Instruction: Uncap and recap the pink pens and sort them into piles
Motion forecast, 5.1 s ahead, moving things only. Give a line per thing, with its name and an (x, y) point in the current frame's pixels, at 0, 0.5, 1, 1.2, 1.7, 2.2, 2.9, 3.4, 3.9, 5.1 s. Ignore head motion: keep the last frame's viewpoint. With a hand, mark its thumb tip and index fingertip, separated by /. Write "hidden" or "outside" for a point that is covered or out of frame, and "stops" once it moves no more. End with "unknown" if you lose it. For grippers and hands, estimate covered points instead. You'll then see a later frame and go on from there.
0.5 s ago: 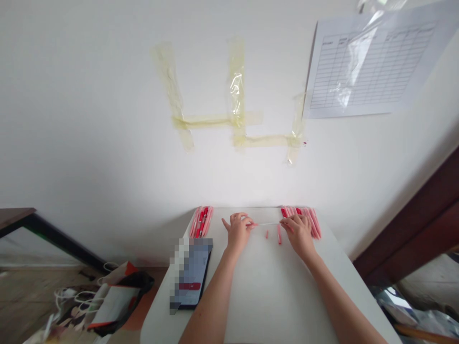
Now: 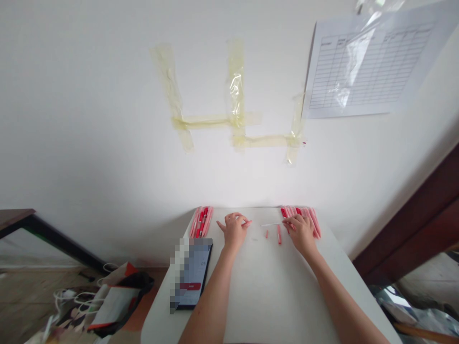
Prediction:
pink pen front barrel: (247, 223) (245, 221) (244, 219) (243, 219) (242, 220) (242, 219) (236, 218) (232, 216) (240, 223) (248, 226)
thin white ink refill: (273, 224) (288, 219) (271, 231) (266, 236) (260, 236) (261, 237) (262, 238) hidden hidden (267, 237)
left hand: (249, 223)/(248, 223) (256, 229)/(255, 229) (243, 220)/(242, 220) (242, 220)/(241, 220) (240, 220)/(239, 220) (239, 218)/(237, 219) (237, 217)/(235, 217) (230, 216)/(228, 217) (239, 221)/(237, 224) (248, 226)/(247, 233)
right hand: (286, 222)/(284, 223) (294, 220)/(292, 219) (283, 221)/(279, 224) (272, 222)/(269, 227) (262, 222)/(260, 228) (265, 221)/(259, 225) (264, 223)/(257, 224) (241, 250)/(243, 246) (253, 238)/(252, 238) (264, 227)/(259, 228)

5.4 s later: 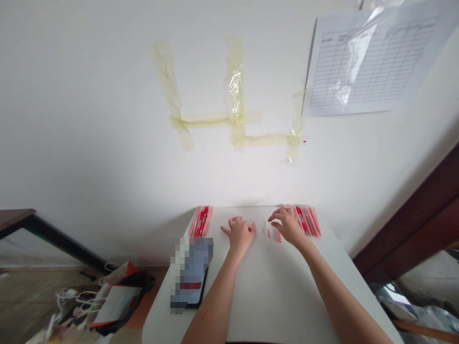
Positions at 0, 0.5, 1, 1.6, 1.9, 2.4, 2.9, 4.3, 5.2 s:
pink pen front barrel: (253, 226) (256, 227) (261, 229) (264, 230) stops
left hand: (253, 225)/(251, 233) (255, 225)/(252, 232) (259, 228)/(256, 226) (260, 230)/(258, 228) (263, 229)/(261, 229) (265, 233)/(266, 227) (265, 231)/(266, 229) (271, 235)/(270, 234) (269, 232)/(269, 231)
right hand: (273, 223)/(269, 222) (279, 230)/(277, 228) (276, 235)/(273, 228) (274, 236)/(271, 229) (273, 236)/(270, 229) (275, 234)/(272, 228) (273, 234)/(270, 230) (278, 232)/(272, 230) (276, 231)/(270, 228)

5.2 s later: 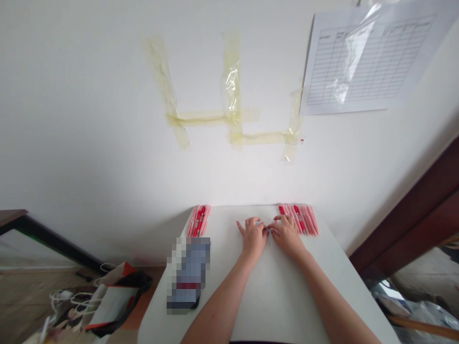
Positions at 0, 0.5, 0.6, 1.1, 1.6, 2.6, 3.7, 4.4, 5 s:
thin white ink refill: (268, 233) (268, 233) (268, 233) (267, 235) (268, 234) (272, 223) stops
left hand: (267, 231)/(267, 230) (267, 231)/(266, 231) (266, 230)/(266, 231) (261, 229)/(263, 231) (259, 228)/(261, 228) (261, 227)/(263, 226) (262, 228)/(265, 226) (261, 229)/(260, 222) (257, 227)/(256, 225)
right hand: (274, 230)/(268, 227) (274, 230)/(268, 228) (274, 230)/(268, 228) (273, 229)/(268, 230) (272, 227)/(269, 229) (286, 221)/(281, 221) (282, 223)/(279, 222) (283, 223)/(278, 221) (285, 222)/(281, 219)

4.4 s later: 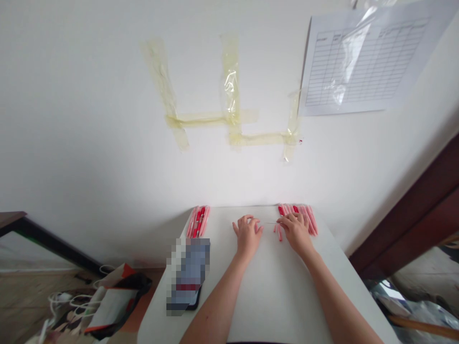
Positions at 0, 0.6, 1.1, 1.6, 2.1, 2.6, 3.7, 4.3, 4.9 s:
pink pen front barrel: (260, 229) (257, 224) (260, 226) (263, 227) (263, 228) (263, 227) (247, 224) (248, 223) hidden
thin white ink refill: (270, 224) (271, 221) (270, 224) (271, 224) (273, 225) (273, 224) (249, 214) stops
left hand: (260, 229)/(259, 223) (256, 227)/(256, 226) (258, 229)/(258, 226) (264, 228)/(263, 227) (265, 230)/(264, 228) (264, 229)/(264, 228) (246, 224)/(245, 225) (248, 225)/(246, 221) (261, 229)/(259, 223)
right hand: (282, 223)/(278, 222) (285, 222)/(280, 220) (281, 224)/(277, 223) (277, 225)/(273, 220) (280, 223)/(278, 222) (281, 223)/(279, 221) (285, 223)/(282, 215) (280, 226)/(279, 223) (275, 229)/(272, 227)

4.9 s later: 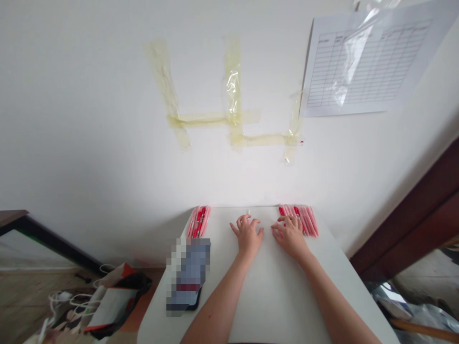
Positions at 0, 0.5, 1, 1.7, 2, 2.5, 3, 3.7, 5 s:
left hand: (261, 230)/(260, 223) (268, 234)/(268, 230) (269, 234)/(270, 229) (269, 233)/(267, 229) (269, 231)/(268, 229) (269, 232)/(269, 231) (264, 229)/(265, 227) (265, 229)/(267, 228) (267, 230)/(269, 229)

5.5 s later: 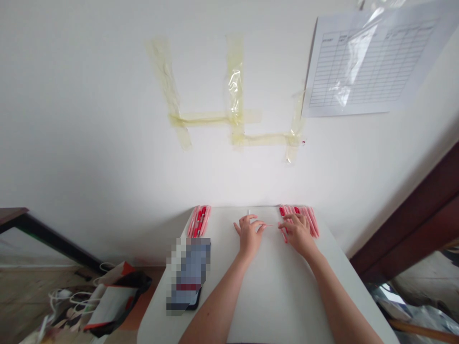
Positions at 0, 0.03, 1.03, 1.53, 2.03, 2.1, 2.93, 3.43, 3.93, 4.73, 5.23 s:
pink pen front barrel: hidden hidden hidden hidden hidden hidden (249, 222) (250, 222) (251, 218) (260, 224) (260, 225)
thin white ink refill: (250, 212) (250, 212) (250, 212) (250, 212) (250, 212) (250, 212) (250, 214) (255, 217) (263, 216) hidden hidden
pink pen rear barrel: (284, 235) (284, 235) (282, 234) (278, 225) (274, 224) (272, 225) (276, 220) (278, 219) (279, 219) (270, 224) (270, 225)
left hand: (264, 228)/(265, 225) (264, 228)/(265, 225) (263, 226)/(264, 225) (262, 226)/(264, 225) (265, 226)/(266, 225) (265, 226)/(267, 225) (253, 225)/(252, 219) (248, 224)/(248, 225) (251, 220)/(253, 218) (259, 225)/(263, 223) (260, 227)/(265, 225)
right hand: (289, 228)/(280, 228) (288, 228)/(280, 229) (286, 230)/(280, 229) (284, 225)/(280, 222) (282, 225)/(279, 223) (281, 226)/(278, 224) (278, 224)/(275, 222) (279, 224)/(277, 221) (283, 222)/(282, 218) (279, 226)/(273, 223) (278, 226)/(273, 224)

